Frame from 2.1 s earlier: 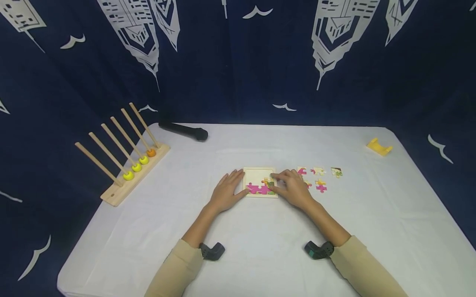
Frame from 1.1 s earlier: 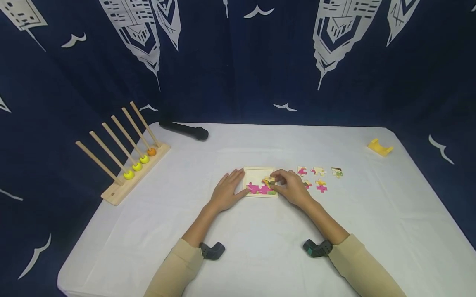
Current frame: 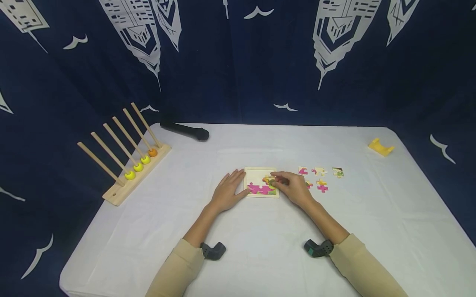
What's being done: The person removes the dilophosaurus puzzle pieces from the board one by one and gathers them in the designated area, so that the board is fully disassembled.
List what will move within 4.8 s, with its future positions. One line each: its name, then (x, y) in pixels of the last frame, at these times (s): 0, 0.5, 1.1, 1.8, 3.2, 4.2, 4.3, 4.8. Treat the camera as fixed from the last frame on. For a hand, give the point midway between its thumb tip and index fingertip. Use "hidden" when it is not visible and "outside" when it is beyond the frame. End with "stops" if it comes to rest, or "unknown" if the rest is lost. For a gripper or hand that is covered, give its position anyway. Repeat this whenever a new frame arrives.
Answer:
yellow and cream puzzle piece: (270, 179) (291, 172) (342, 179) (341, 185) stops
right hand: (277, 179) (301, 172) (352, 179) (352, 185) (266, 181) (256, 187) stops

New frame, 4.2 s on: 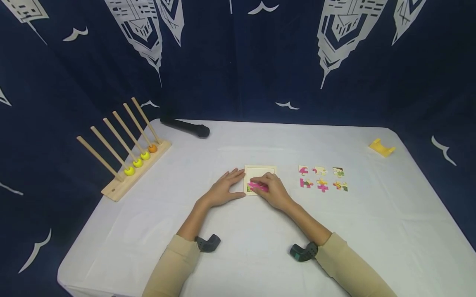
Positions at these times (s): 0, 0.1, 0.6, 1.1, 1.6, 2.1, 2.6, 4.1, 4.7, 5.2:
pink and green corner puzzle piece: (253, 187) (253, 187) (253, 186) (252, 185) (252, 186) (275, 183) (307, 197) stops
right hand: (257, 185) (257, 185) (257, 185) (257, 184) (258, 183) (283, 181) (314, 195) (271, 184) (268, 188) (268, 187)

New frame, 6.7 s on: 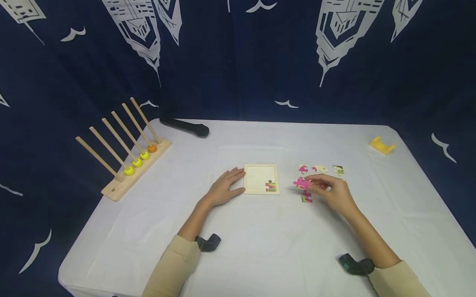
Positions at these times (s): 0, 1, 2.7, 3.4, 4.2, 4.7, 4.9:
mostly pink puzzle piece: (302, 183) (324, 199) stops
green and pink corner puzzle piece: (271, 186) (271, 186) (272, 186) (272, 185) (271, 185) (301, 186) (324, 185)
right hand: (312, 183) (333, 199) (274, 186) (275, 185) (278, 183) (308, 183) (329, 184)

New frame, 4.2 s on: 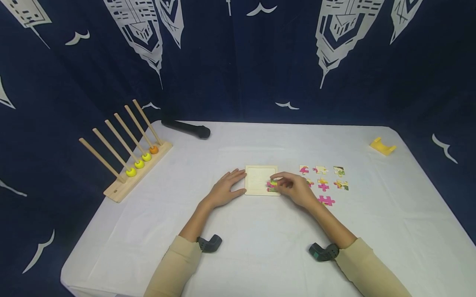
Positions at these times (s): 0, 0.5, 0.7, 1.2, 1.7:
green and pink corner puzzle piece: (272, 186) (302, 186) (325, 186) (347, 199) (346, 199)
right hand: (278, 183) (309, 184) (330, 185) (354, 195) (354, 197)

